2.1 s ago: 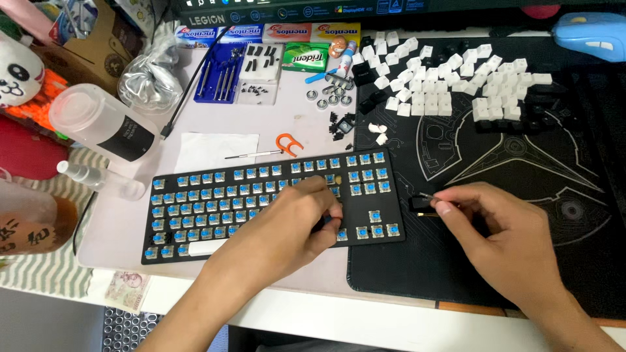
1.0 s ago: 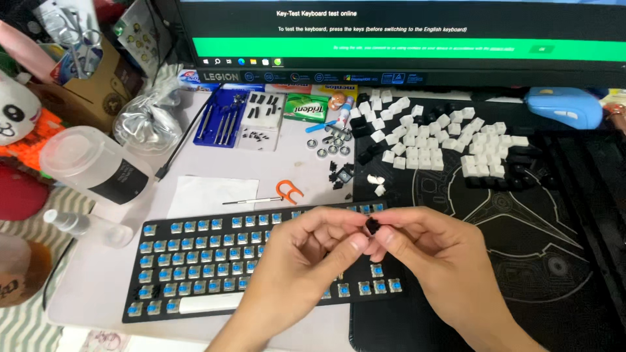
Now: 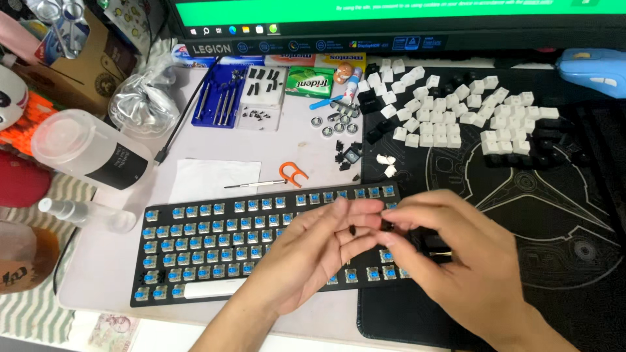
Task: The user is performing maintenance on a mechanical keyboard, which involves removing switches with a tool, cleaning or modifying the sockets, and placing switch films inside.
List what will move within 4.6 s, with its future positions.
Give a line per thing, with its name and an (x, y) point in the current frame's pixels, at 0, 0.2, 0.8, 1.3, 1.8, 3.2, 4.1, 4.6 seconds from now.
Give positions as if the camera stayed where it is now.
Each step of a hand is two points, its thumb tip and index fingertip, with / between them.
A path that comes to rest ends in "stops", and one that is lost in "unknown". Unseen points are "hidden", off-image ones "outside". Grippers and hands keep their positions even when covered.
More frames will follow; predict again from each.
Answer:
black plastic stabilizer housing: (387, 225) (381, 219) (354, 211) (347, 202) (357, 224) (384, 257) (382, 229) (388, 233)
tiny black stabilizer stem: (352, 230) (357, 236) (354, 234) (393, 226) (387, 228) hidden hidden hidden
left hand: (342, 199)/(379, 207) (357, 214)/(384, 214) (350, 204)/(387, 207) (339, 199)/(364, 203) (350, 218)/(363, 219) (378, 252)/(386, 248) (373, 236)/(377, 223) (380, 241)/(383, 229)
right hand: (383, 231)/(390, 220) (387, 220)/(384, 211) (355, 241)/(358, 220) (399, 225)/(386, 224) (393, 231)/(380, 228) (395, 252)/(392, 280) (398, 235)/(390, 220) (399, 242)/(394, 230)

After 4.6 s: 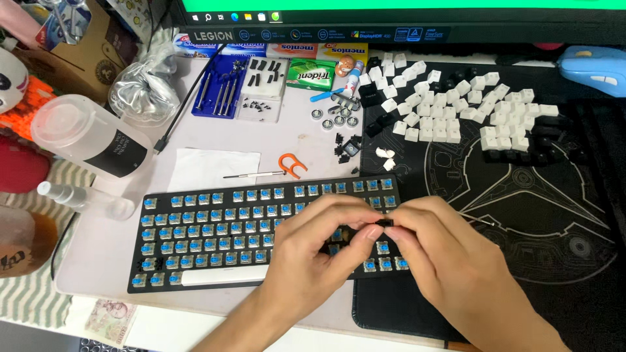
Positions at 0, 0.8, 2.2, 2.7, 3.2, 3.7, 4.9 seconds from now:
black plastic stabilizer housing: (384, 223) (382, 237) (380, 240) (382, 245) (386, 246) (387, 246) (371, 244)
left hand: (376, 230)/(379, 218) (372, 243)/(380, 236) (371, 247)/(395, 238) (375, 254)/(388, 252) (381, 257)/(394, 261) (373, 241)/(392, 246) (360, 236)/(370, 241)
right hand: (395, 232)/(391, 221) (395, 245)/(395, 236) (393, 244)/(377, 229) (396, 247)/(378, 236) (398, 249)/(383, 244) (401, 244)/(385, 237) (391, 241)/(374, 221)

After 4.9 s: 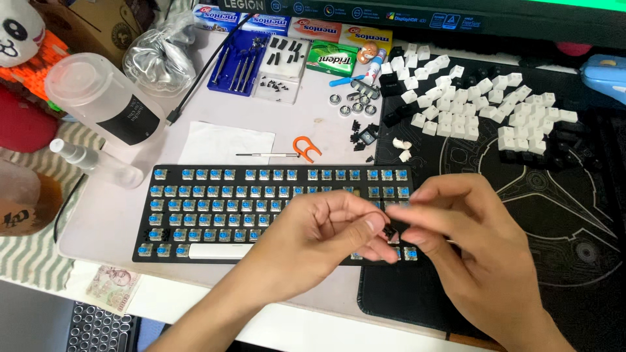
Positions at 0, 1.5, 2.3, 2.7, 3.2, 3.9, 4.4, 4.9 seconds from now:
black plastic stabilizer housing: (389, 232) (402, 233) (386, 226) (401, 218) (347, 209) (348, 234) (349, 221) (339, 219)
gold tweezers: hidden (450, 241) (450, 241) (450, 241) (450, 241) (465, 247) (435, 253) (379, 220)
left hand: (380, 223)/(388, 228) (390, 239)/(405, 222) (375, 224)/(383, 214) (394, 242)/(392, 220) (348, 224)/(344, 225) (338, 236)/(328, 233) (335, 214)/(329, 215) (311, 193)/(329, 208)
right hand: (410, 230)/(395, 209) (418, 232)/(422, 218) (401, 233)/(396, 223) (417, 222)/(412, 217) (413, 209)/(409, 208) (480, 258)/(476, 246) (423, 264)/(414, 253) (372, 228)/(367, 230)

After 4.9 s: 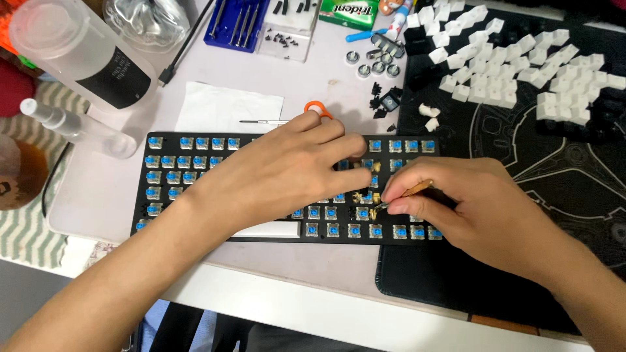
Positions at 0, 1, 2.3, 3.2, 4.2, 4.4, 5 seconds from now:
black plastic stabilizer housing: (359, 192) (337, 187) (350, 194) (371, 205) hidden hidden hidden
gold tweezers: (407, 194) (398, 174) (398, 193) (408, 209) (428, 217) stops
left hand: (327, 162)/(347, 179) (325, 186)/(317, 178) (345, 194)/(332, 185) (355, 206)/(351, 202) (386, 205)/(374, 215) (384, 207)/(363, 223) (361, 213)/(358, 212)
right hand: (396, 202)/(389, 204) (390, 177)/(390, 176) (388, 202)/(380, 193) (402, 214)/(387, 209) (409, 225)/(401, 218) (408, 225)/(401, 219) (416, 225)/(403, 216)

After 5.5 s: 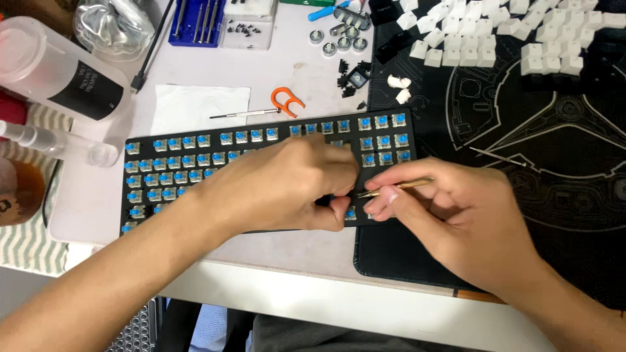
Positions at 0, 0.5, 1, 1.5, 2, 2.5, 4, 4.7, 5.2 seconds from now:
black plastic stabilizer housing: hidden hidden hidden (360, 197) (344, 201) stops
gold tweezers: (395, 188) (396, 182) (402, 179) (384, 215) (360, 215) (361, 211) (362, 213) (358, 213) (365, 208)
left hand: (336, 196)/(330, 197) (340, 197)/(332, 197) (342, 190)/(353, 188) (337, 181)/(363, 179) (338, 187)/(357, 181) (338, 190)/(354, 179) (337, 194)/(357, 187) (335, 190)/(354, 190) (337, 191)/(363, 181)
right hand: (385, 197)/(376, 187) (384, 191)/(372, 182) (394, 185)/(382, 180) (388, 210)/(370, 213) (387, 205)/(374, 208) (388, 203)/(376, 204) (390, 202)/(382, 202) (387, 201)/(379, 203) (392, 196)/(384, 199)

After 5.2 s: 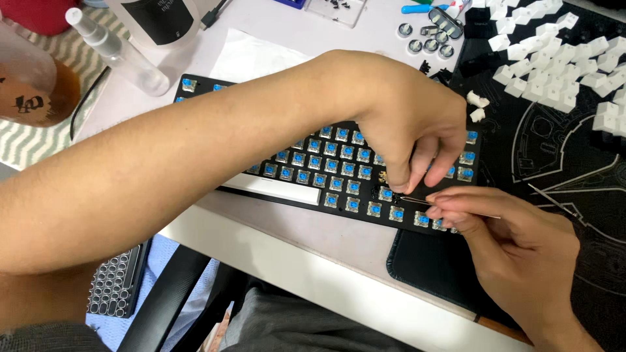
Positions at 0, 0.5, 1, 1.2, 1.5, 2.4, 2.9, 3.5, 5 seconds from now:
gold tweezers: (448, 207) (557, 196) (549, 226) stops
thin silver screwdriver: (555, 201) (553, 196) (551, 191) (556, 199) (484, 191) hidden hidden hidden (415, 208)
left hand: (397, 185)/(422, 183) (396, 188)/(428, 174) (396, 185)/(472, 124) (394, 186)/(476, 112) (398, 186)/(475, 105) (401, 189)/(476, 104) (403, 187)/(476, 105) (398, 196)/(468, 112) (388, 183)/(386, 187)
right hand: (453, 205)/(443, 206) (573, 214)/(577, 205) (567, 203)/(573, 198) (559, 206)/(568, 192) (487, 192)/(483, 198) (443, 179)/(423, 166) (435, 177)/(422, 162) (432, 185)/(415, 191) (443, 210)/(428, 210)

